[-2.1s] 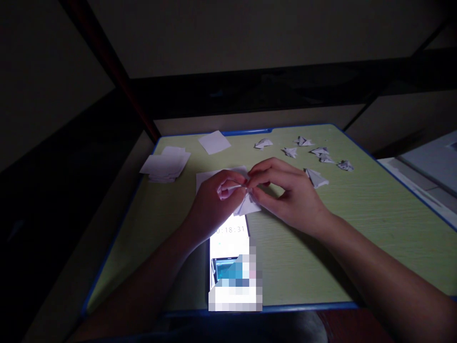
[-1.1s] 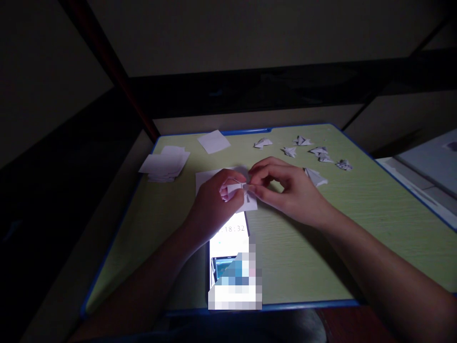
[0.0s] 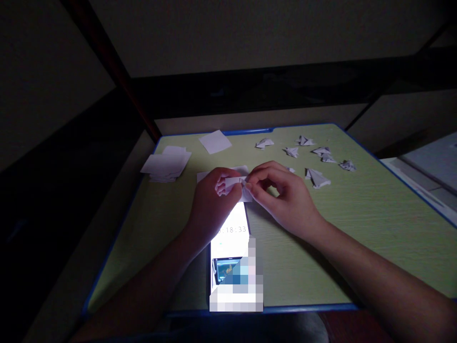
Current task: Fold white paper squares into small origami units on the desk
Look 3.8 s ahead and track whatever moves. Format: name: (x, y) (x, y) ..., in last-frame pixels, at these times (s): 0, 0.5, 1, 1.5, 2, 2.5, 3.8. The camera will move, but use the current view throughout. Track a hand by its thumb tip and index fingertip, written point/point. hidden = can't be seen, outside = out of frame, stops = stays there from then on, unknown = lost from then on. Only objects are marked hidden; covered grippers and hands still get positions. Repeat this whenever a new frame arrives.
partly folded white paper: (239, 186) (240, 188) (242, 186) (246, 188) (246, 190) (249, 195) (247, 190)
left hand: (240, 188)/(239, 180) (242, 190)/(242, 184) (240, 186)/(242, 184) (239, 181)/(240, 182) (242, 183)/(241, 184) (244, 186)/(244, 189) (240, 182)/(239, 189)
right hand: (249, 186)/(249, 190) (249, 186)/(249, 188) (242, 189)/(247, 189) (252, 178)/(250, 185) (245, 190)/(250, 193) (248, 190)/(255, 199) (250, 188)/(259, 197)

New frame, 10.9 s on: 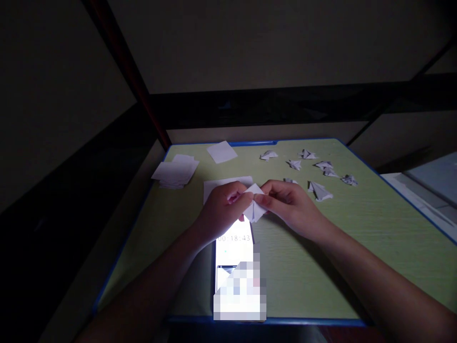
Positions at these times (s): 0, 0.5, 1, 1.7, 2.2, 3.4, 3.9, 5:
partly folded white paper: (254, 202) (256, 206) (255, 203) (256, 203) (256, 202) (273, 200) (270, 201) (269, 200)
left hand: (253, 197)/(248, 209) (255, 201)/(246, 214) (252, 200)/(246, 210) (252, 199)/(247, 206) (250, 198)/(246, 207) (250, 185)/(262, 202) (255, 187)/(253, 212) (255, 189)/(252, 220)
right hand: (257, 197)/(266, 208) (255, 200)/(266, 209) (253, 199)/(262, 207) (255, 198)/(264, 207) (255, 196)/(265, 207) (274, 192)/(274, 199) (271, 192)/(272, 200) (270, 191)/(273, 199)

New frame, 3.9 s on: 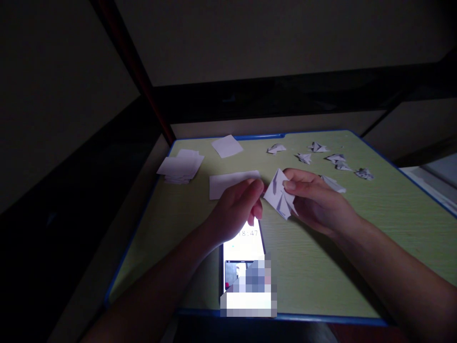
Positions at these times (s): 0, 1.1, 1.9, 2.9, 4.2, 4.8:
partly folded white paper: (281, 194) (279, 194) (278, 194) (266, 197) (259, 194) (254, 185)
left hand: (265, 180)/(262, 207) (265, 182)/(260, 215) (262, 179)/(261, 218) (260, 179)/(260, 199) (260, 190)/(257, 195) (254, 180)/(250, 188)
right hand: (282, 185)/(282, 193) (281, 184)/(283, 193) (280, 186)/(282, 193) (267, 191)/(274, 200) (266, 185)/(270, 194) (267, 196)/(263, 190)

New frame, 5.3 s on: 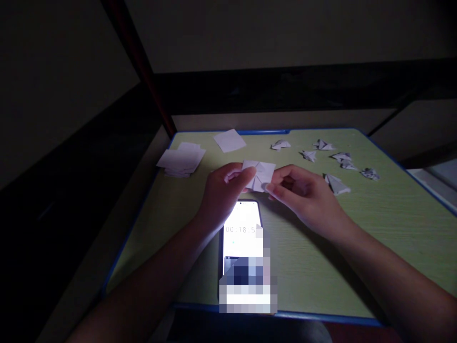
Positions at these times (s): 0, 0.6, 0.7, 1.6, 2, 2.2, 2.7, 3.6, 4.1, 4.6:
partly folded white paper: (258, 177) (260, 182) (258, 177) (262, 189) (261, 186) (260, 185) (262, 187) (260, 188) (258, 185) (259, 183)
left hand: (257, 171)/(255, 175) (264, 184)/(259, 188) (261, 180)/(257, 182) (267, 187)/(265, 192) (265, 184)/(264, 193) (263, 183)/(261, 195) (262, 185)/(261, 199) (260, 189)/(261, 197) (261, 186)/(261, 195) (269, 184)/(265, 191)
right hand: (267, 188)/(272, 182) (277, 176)/(277, 171) (275, 177)/(275, 171) (274, 185)/(271, 181) (276, 186)/(272, 180) (277, 184)/(272, 178) (274, 185)/(273, 182) (274, 188)/(274, 183) (274, 188)/(273, 186) (274, 186)/(275, 180)

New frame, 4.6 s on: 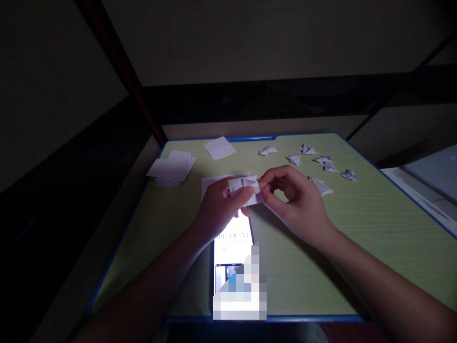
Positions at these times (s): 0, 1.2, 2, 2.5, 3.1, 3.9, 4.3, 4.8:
right hand: (260, 192)/(260, 186) (259, 187)/(257, 194) (257, 188)/(256, 190) (255, 190)/(254, 191) (257, 187)/(255, 192) (258, 188)/(257, 193) stops

